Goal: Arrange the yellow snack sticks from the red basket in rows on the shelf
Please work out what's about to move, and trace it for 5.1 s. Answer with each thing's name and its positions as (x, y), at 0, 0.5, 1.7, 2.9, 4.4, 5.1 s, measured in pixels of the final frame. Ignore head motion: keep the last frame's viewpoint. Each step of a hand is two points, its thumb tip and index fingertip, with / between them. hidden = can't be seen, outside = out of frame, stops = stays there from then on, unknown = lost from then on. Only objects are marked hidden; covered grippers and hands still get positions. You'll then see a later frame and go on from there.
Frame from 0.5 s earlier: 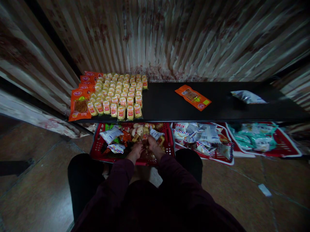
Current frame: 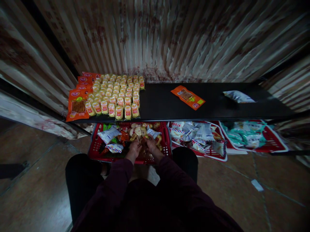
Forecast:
yellow snack stick packet with red label: (142, 140) (142, 141) (143, 137) (146, 136) (147, 130) (148, 127)
left hand: (140, 144)/(138, 140) (137, 140)/(135, 140) (142, 140)/(140, 134) (145, 139)/(142, 136) unknown
right hand: (145, 138)/(147, 135) (145, 143)/(147, 142) (146, 140)/(147, 137) (149, 141)/(151, 136) (151, 138)/(150, 132) (153, 134)/(152, 128)

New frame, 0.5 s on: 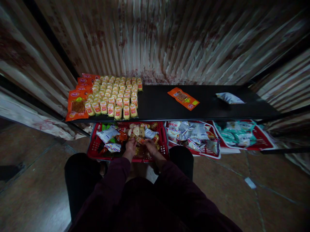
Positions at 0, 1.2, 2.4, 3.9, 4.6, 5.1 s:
yellow snack stick packet with red label: (140, 140) (141, 136) (144, 135) (145, 129) (146, 125) (147, 121)
left hand: (135, 139)/(133, 139) (140, 139)/(138, 134) (143, 137)/(140, 135) unknown
right hand: (143, 142)/(145, 141) (144, 139)/(145, 137) (147, 139)/(148, 135) (148, 137)/(148, 131) (150, 133)/(150, 127) (151, 129)/(148, 123)

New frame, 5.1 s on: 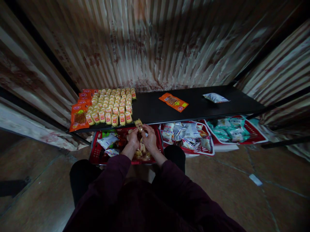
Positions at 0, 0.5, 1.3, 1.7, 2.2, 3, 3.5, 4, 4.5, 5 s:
yellow snack stick packet with red label: (139, 125) (139, 125) (140, 124) (140, 124) (141, 122) (140, 118) (141, 113) (140, 110) (140, 105) (139, 105)
right hand: (143, 131)/(141, 126) (144, 131)/(140, 126) (142, 129)/(140, 126) (141, 128)/(140, 124) (142, 126)/(142, 122) (143, 122)/(142, 118) (143, 116)/(142, 113) (143, 113)/(142, 112) (142, 110)/(141, 108) (141, 109)/(141, 108)

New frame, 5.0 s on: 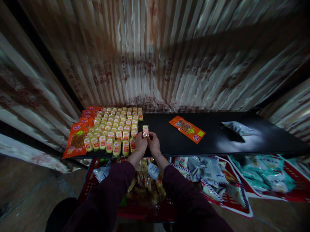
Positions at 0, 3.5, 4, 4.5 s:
yellow snack stick packet with red label: (146, 131) (141, 121) stops
left hand: (144, 139)/(146, 134) (144, 126)/(146, 126) (145, 126)/(146, 126) (146, 130)/(147, 129)
right hand: (147, 136)/(148, 134) (143, 126)/(142, 122) (144, 127)/(144, 122) (146, 130)/(146, 126)

